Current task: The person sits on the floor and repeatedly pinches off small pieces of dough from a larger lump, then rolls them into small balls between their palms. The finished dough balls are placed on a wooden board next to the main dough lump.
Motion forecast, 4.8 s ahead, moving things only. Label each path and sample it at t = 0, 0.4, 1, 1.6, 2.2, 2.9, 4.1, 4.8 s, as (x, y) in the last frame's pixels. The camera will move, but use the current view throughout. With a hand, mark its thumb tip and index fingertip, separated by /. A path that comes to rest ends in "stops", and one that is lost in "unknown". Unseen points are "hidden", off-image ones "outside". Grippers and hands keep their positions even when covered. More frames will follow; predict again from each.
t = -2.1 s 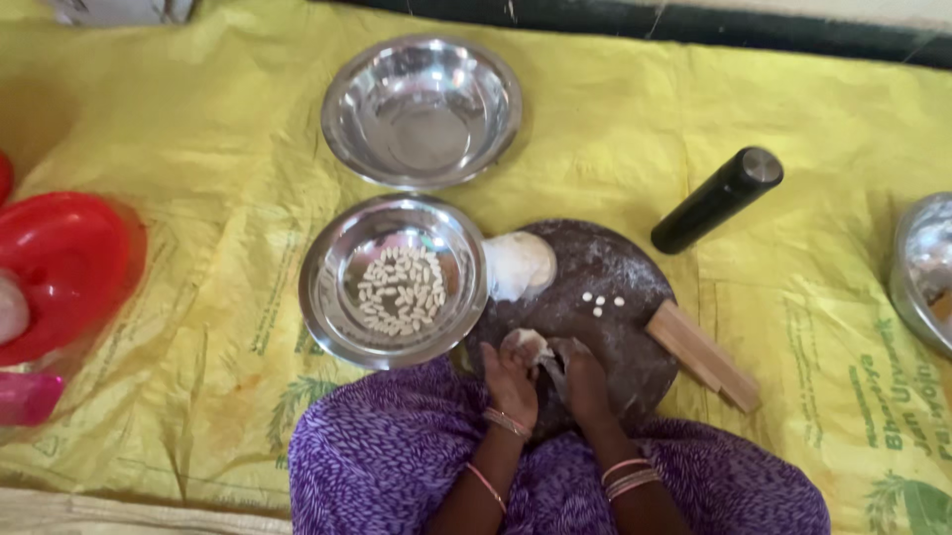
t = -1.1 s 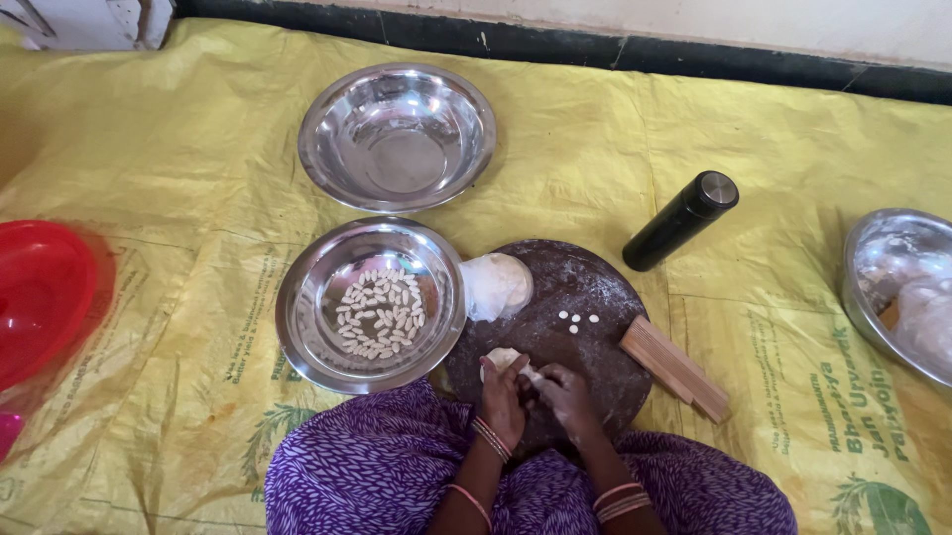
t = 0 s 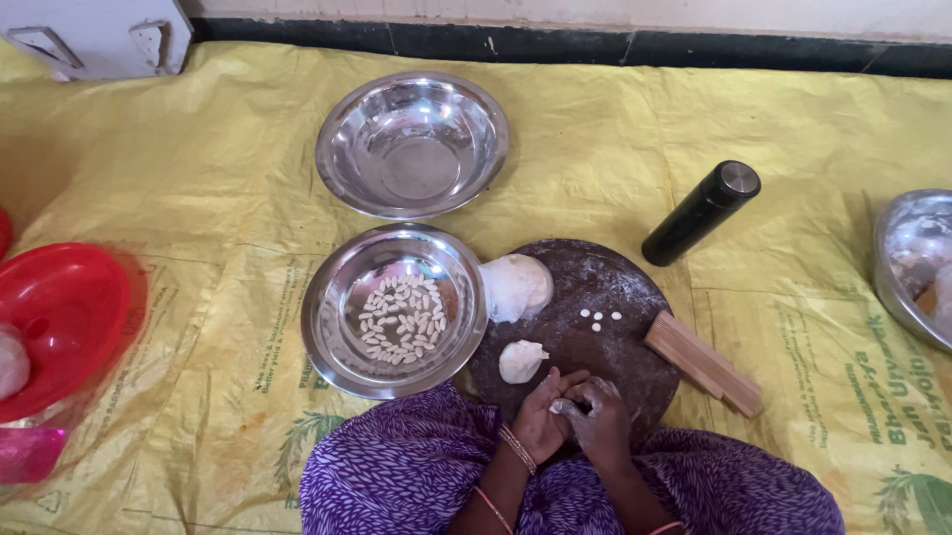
tiny dough ball: (559, 406) hidden hidden hidden hidden hidden (615, 347) (609, 324)
left hand: (550, 371)/(585, 376) (551, 379)/(577, 375) (550, 386)/(576, 372) (503, 380)/(560, 367) (517, 381)/(587, 375) (522, 355)/(579, 354) (471, 346)/(521, 322) (457, 346)/(497, 324)
right hand: (557, 405)/(573, 398) (556, 390)/(558, 371) (635, 390)/(573, 368) (532, 436)/(537, 375) (561, 393)/(570, 339) (553, 381)/(562, 334) (636, 338)/(609, 337) (637, 342)/(635, 341)

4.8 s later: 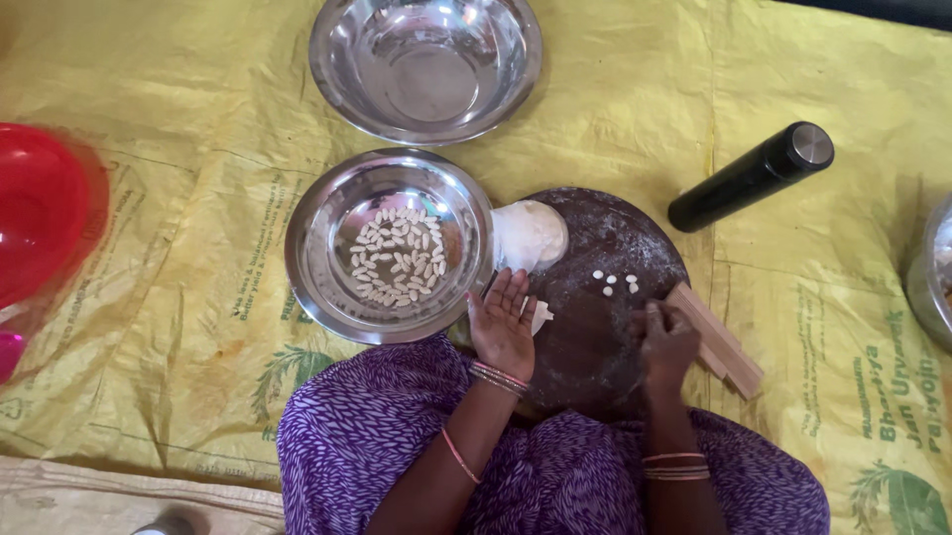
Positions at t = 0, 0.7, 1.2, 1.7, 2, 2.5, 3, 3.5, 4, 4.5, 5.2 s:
small dough lump: (535, 314) (520, 307) (523, 307) (518, 310) stops
tiny dough ball: hidden hidden hidden (546, 332) (536, 353) (543, 361) hidden hidden hidden hidden hidden
left hand: (465, 292)/(508, 272) (501, 309)/(533, 307) (492, 297)/(530, 297) (505, 297)/(558, 298) (499, 291)/(558, 290) (535, 305)/(580, 321) (565, 331)/(584, 327) (541, 338)/(575, 348) (539, 326)/(580, 340) (552, 325)/(603, 342) (503, 319)/(559, 294)
right hand: (649, 306)/(646, 305) (548, 320)/(551, 307) (545, 328)/(550, 322) (556, 330)/(547, 331) (536, 356)/(537, 349) (547, 356)/(573, 319) (580, 339)/(586, 319) (539, 382)/(527, 339) (616, 331)/(584, 327) (586, 316)/(565, 309) (509, 305)/(575, 283)

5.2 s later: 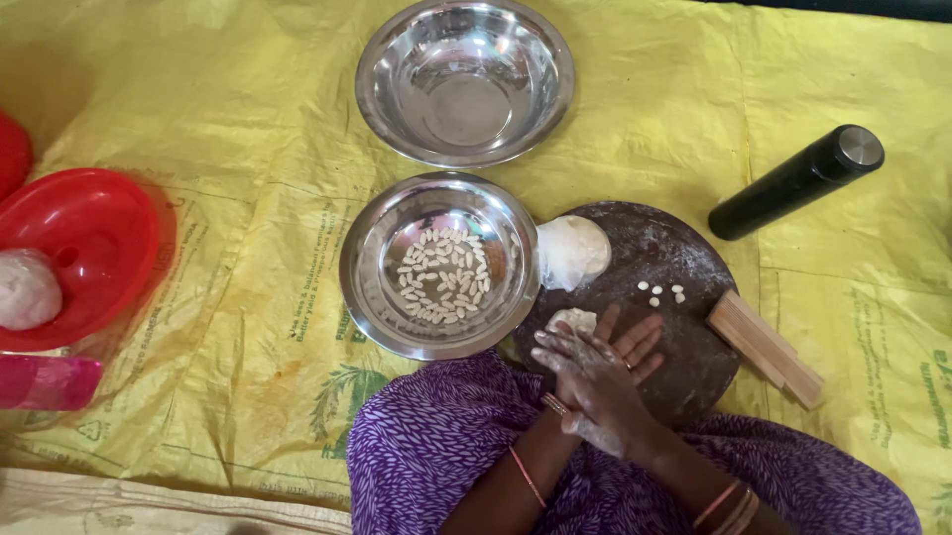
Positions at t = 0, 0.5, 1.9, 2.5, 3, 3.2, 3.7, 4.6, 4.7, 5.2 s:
left hand: (557, 331)/(614, 303) (548, 312)/(621, 316) (604, 382)/(621, 313) (594, 324)/(665, 332) (568, 310)/(636, 298) (574, 300)/(650, 304) (612, 340)/(639, 313) (561, 290)/(599, 271) (573, 294)/(603, 270) (651, 347)/(655, 326)
right hand: (562, 316)/(630, 292) (585, 342)/(579, 325) (624, 370)/(630, 303) (590, 427)/(584, 342) (577, 436)/(554, 360) (612, 371)/(604, 302) (613, 389)/(608, 321) (660, 334)/(647, 325) (678, 337)/(659, 335) (671, 335)/(641, 327)

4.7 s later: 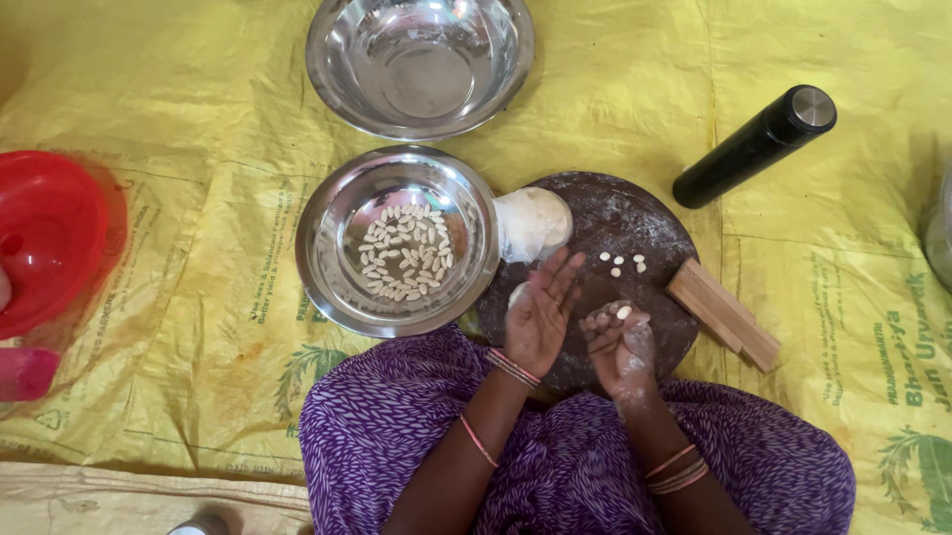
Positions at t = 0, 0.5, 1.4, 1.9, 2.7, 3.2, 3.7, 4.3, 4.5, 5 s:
small dough lump: (518, 297) (518, 297) (518, 297) (541, 300) (540, 297) (551, 301) (522, 295) (549, 309) stops
tiny dough ball: (623, 312) (614, 315) (600, 313) (625, 296) (629, 276) (632, 264) stops
left hand: (531, 275)/(563, 251) (610, 327)/(613, 306) (595, 316)/(601, 305) (543, 287)/(539, 282) (544, 298)/(540, 296) (559, 293)/(548, 291) (560, 309)/(557, 290) (542, 300)/(540, 299) (549, 310)/(544, 300) (548, 302)/(542, 297)
right hand: (638, 317)/(621, 316) (632, 315)/(603, 308) (607, 316)/(599, 306) (642, 299)/(625, 298) (675, 290)/(678, 288) (636, 287)/(656, 272) (580, 312)/(584, 303) (568, 324)/(574, 305) (564, 318)/(566, 300) (570, 319)/(571, 308)

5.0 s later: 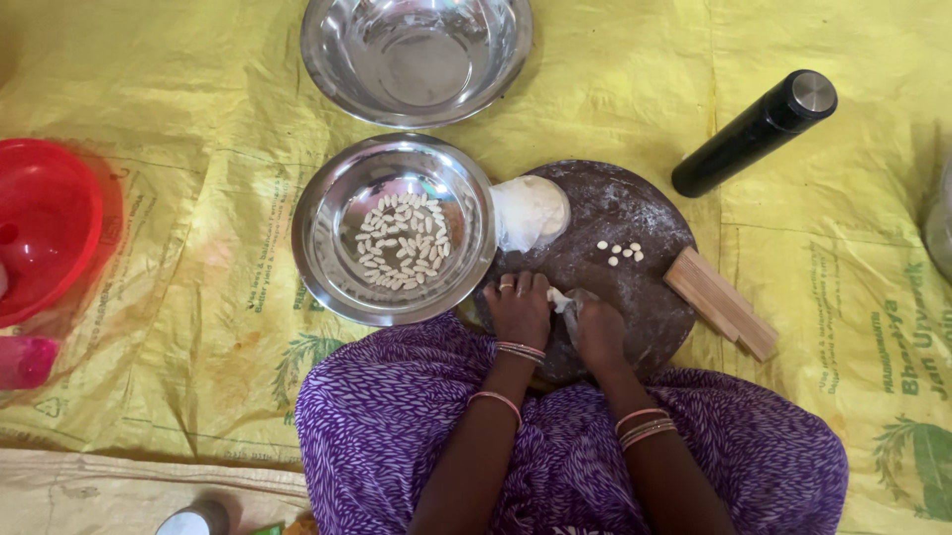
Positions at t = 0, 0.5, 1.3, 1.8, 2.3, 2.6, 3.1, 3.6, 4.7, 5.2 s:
small dough lump: (549, 297) (546, 293) (530, 292) stops
tiny dough ball: hidden hidden (586, 304) (584, 287) (579, 304) (583, 313) (579, 306) (575, 300) hidden (558, 275)
left hand: (545, 291)/(539, 287) (545, 300)/(533, 281) (573, 298)/(576, 285) (584, 294)/(584, 278) (576, 308)/(586, 294) (582, 326)/(592, 306) (575, 290)/(572, 304) (573, 293)/(572, 274) (563, 289)/(561, 287) (553, 282)/(555, 268)
right hand: (568, 309)/(568, 297) (561, 305)/(566, 295) (588, 304)/(589, 293) (595, 302)/(592, 296) (581, 309)/(587, 286) (583, 311)/(587, 288) (613, 296)/(607, 277) (588, 302)/(586, 289) (594, 294)/(579, 287) (546, 319)/(558, 277)

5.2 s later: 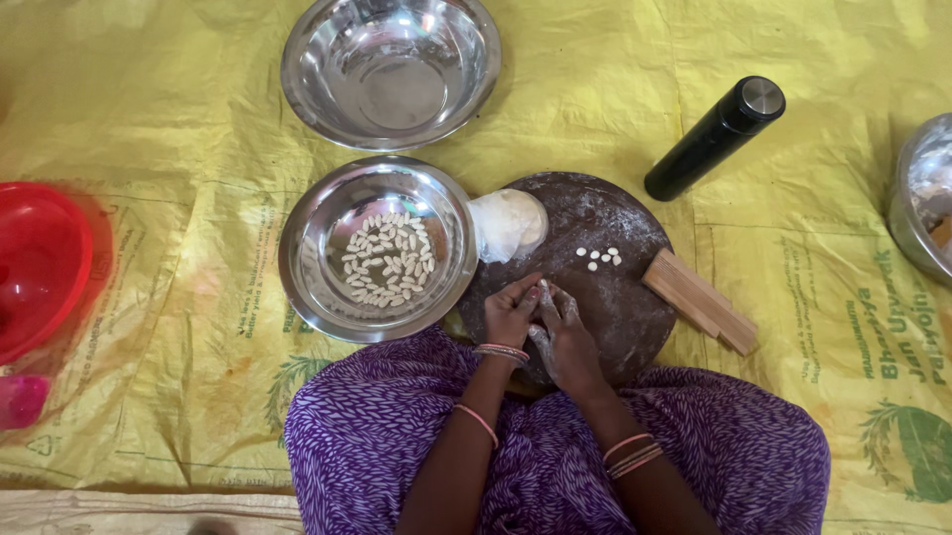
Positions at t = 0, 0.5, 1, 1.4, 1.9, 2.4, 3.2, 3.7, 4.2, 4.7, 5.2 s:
small dough lump: (508, 300) (508, 300) (508, 300) (508, 300) (508, 300) (508, 300) hidden hidden hidden (518, 304) (528, 308)
tiny dough ball: (541, 284) hidden hidden hidden hidden hidden hidden hidden (569, 307) (602, 268) (602, 268)
left hand: (537, 291)/(538, 277) (566, 302)/(594, 318) (511, 288)/(586, 283) (510, 286)/(570, 292) (542, 306)/(577, 306) (536, 304)/(574, 298) (452, 289)/(509, 262) (459, 289)/(504, 267) (459, 289)/(502, 267) (496, 283)/(500, 276) (528, 311)/(535, 295)
right hand: (531, 327)/(540, 285) (580, 305)/(591, 273) (593, 294)/(590, 267) (582, 311)/(579, 279) (550, 311)/(540, 276) (553, 315)/(545, 270) (524, 325)/(516, 292) (579, 308)/(585, 295) (554, 305)/(566, 301) (619, 286)/(625, 270) (548, 316)/(551, 299)

